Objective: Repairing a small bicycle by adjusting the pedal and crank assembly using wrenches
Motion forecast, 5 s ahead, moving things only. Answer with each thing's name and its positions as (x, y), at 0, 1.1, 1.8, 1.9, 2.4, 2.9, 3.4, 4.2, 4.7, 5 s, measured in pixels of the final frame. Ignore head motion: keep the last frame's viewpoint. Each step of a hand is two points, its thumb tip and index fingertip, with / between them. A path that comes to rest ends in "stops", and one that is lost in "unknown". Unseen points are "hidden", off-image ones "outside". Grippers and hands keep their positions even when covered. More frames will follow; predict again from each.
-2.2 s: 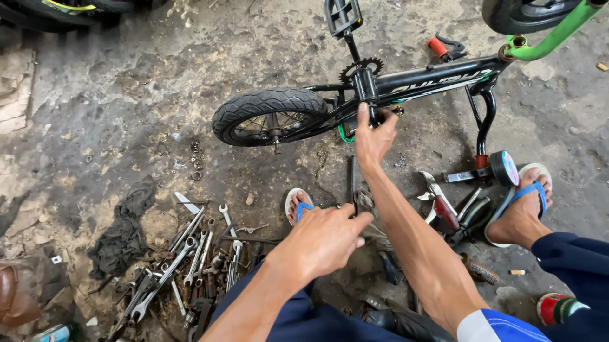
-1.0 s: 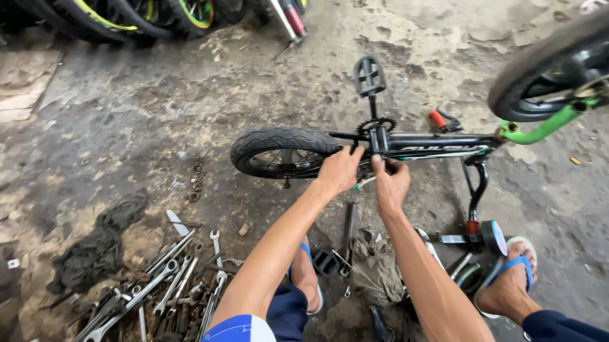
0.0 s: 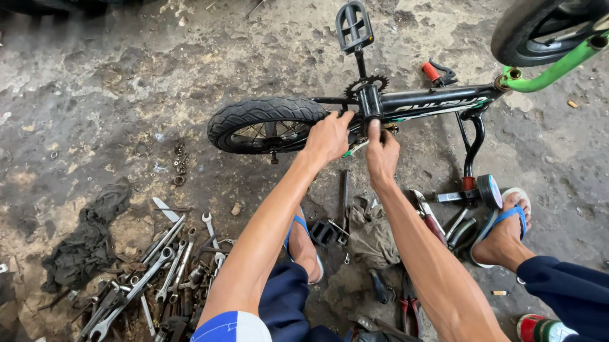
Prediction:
left hand: (342, 130)/(349, 115) (356, 83)/(356, 59) (354, 87)/(353, 58) (354, 87)/(352, 58) (352, 87)/(350, 58) (352, 88)/(351, 57) (354, 87)/(352, 58) (355, 81)/(354, 61) stops
right hand: (373, 124)/(373, 132) (364, 124)/(378, 126) (370, 123)/(363, 129) (370, 123)/(363, 129) (365, 129)/(373, 127) (360, 127)/(374, 126) (364, 121)/(378, 127) (361, 128)/(373, 127) (366, 127)/(372, 132) (372, 126)/(367, 136)

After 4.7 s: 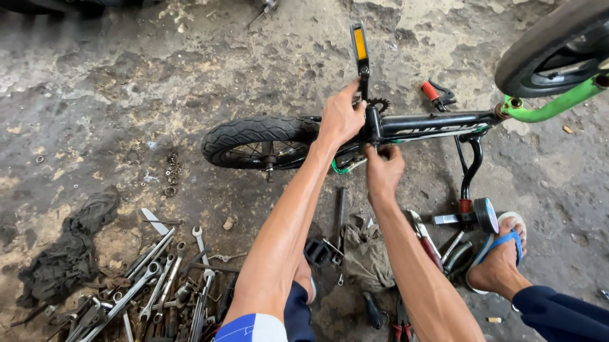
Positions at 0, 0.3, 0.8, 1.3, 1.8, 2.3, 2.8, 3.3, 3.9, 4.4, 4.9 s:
black crank assembly with chainring and attached pedal: (371, 109) (369, 109) (370, 112) (368, 110) (367, 111) (366, 111) (365, 110) (363, 113) (364, 110) (368, 111) (362, 117)
crumpled khaki rag: (367, 256) (367, 256) (367, 256) (367, 256) (367, 256) (367, 256) (367, 256) (367, 256) (367, 256) (367, 256) (381, 252)
left hand: (362, 103)/(360, 81) (361, 104)/(360, 82) (359, 108)/(359, 85) (357, 107)/(360, 82) (354, 109)/(357, 82) (353, 110)/(356, 81) (352, 110)/(356, 80) (352, 114)/(359, 76) (351, 114)/(358, 75) (369, 117)/(364, 82) (380, 115)/(387, 107)
right hand: (369, 146)/(375, 151) (375, 146)/(370, 155) (375, 147)/(377, 153) (362, 150)/(374, 150) (365, 150)/(380, 146) (364, 147)/(379, 148) (363, 149)/(373, 151) (362, 150)/(368, 154) (371, 145)/(366, 149) (367, 219)/(369, 215) (381, 269)/(386, 274)

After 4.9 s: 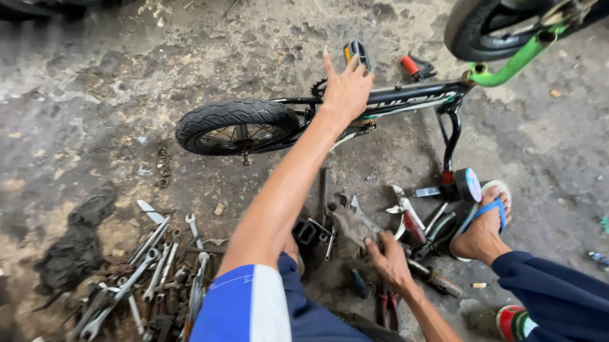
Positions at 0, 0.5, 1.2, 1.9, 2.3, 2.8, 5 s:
black crank assembly with chainring and attached pedal: (328, 92) (343, 94) (337, 102) stops
crumpled khaki rag: (360, 226) (378, 190) (366, 264) stops
dark grey greasy rag: (76, 247) (76, 247) (76, 247) (76, 247) (76, 247) (76, 247) (4, 260)
left hand: (355, 87)/(363, 78) (305, 132)/(310, 129) (283, 175)/(286, 148) (306, 157)/(324, 127) (310, 159)/(319, 131) (311, 174)/(322, 154) (106, 244)/(113, 242)
right hand: (368, 242)/(375, 247) (377, 170)/(373, 178) (337, 197)/(343, 169) (316, 162)/(325, 123) (360, 147)/(361, 125) (359, 171)/(360, 153) (278, 220)/(274, 214)

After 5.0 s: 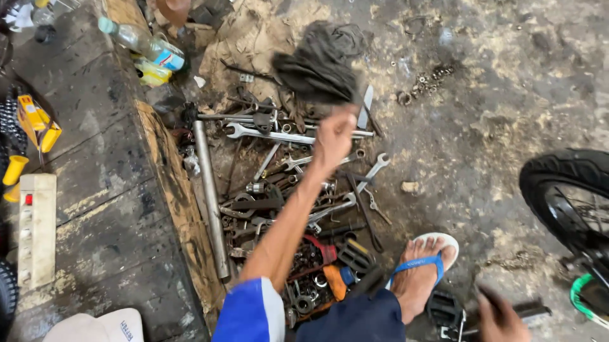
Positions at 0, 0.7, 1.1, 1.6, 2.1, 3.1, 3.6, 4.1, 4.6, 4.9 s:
dark grey greasy rag: (319, 65) (436, 213) (442, 205) (440, 185) stops
left hand: (354, 125)/(359, 130) (392, 238)/(405, 237) (391, 226)/(395, 230) (345, 207)/(340, 194) (357, 222)/(357, 215) outside outside outside outside outside
right hand: (481, 302)/(483, 290) (426, 262)/(425, 255) (439, 281)/(433, 282) outside outside outside outside outside outside outside

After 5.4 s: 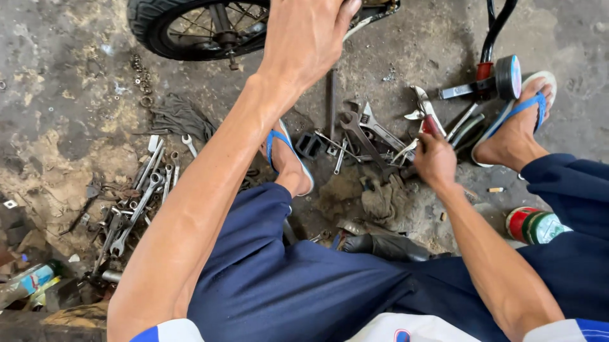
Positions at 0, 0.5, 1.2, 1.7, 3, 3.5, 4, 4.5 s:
large dark open-end wrench: (364, 141) (365, 142) (372, 16) outside (400, 23) (421, 128) (429, 164) (429, 164)
black plastic pedal with orange reflector: (308, 145) (308, 145) (308, 145) (308, 145) (308, 145) (308, 145) (308, 145) (336, 148)
left hand: (348, 7)/(347, 3) (312, 20)/(316, 28) (301, 36)/(303, 30) (313, 32)/(310, 30) (317, 29)/(311, 30) outside/(425, 6) (259, 94)/(247, 72) (318, 132)/(313, 120)
right hand: (419, 145)/(418, 136) (371, 152)/(380, 143) (372, 29)/(369, 22) (360, 8)/(361, 7) (437, 42)/(432, 43) (430, 139)/(427, 126) (408, 140)/(408, 130) (375, 142)/(379, 140)

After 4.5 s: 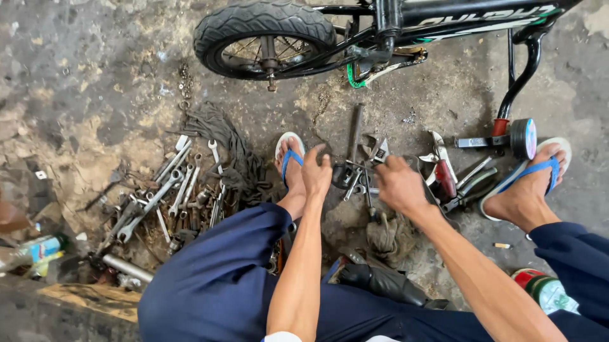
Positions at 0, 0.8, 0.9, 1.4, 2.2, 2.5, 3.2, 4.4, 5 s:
black crank assembly with chainring and attached pedal: (386, 17) (386, 17) (386, 17) (386, 17) (386, 17) outside outside (376, 2) outside
black plastic pedal with orange reflector: (341, 176) (349, 93) (349, 92) (346, 89) (351, 87) (353, 87) (362, 84) (407, 100) (328, 95)
slim silver wrench: (366, 169) (402, 68) (402, 64) (396, 59) (399, 56) (402, 53) (414, 43) (441, 62) (364, 53)
left hand: (327, 158)/(325, 146) (354, 99)/(332, 70) (356, 99)/(334, 69) (354, 96)/(332, 62) (357, 92)/(333, 47) (359, 87)/(337, 39) (372, 79)/(352, 46) (412, 91)/(403, 83) (335, 88)/(326, 77)
right hand: (379, 176)/(383, 175) (445, 61)/(435, 61) (444, 59)/(433, 58) (438, 53)/(427, 53) (439, 51)/(430, 51) (443, 48)/(432, 47) (461, 30)/(445, 33) (461, 53)/(467, 52) (388, 43)/(393, 41)

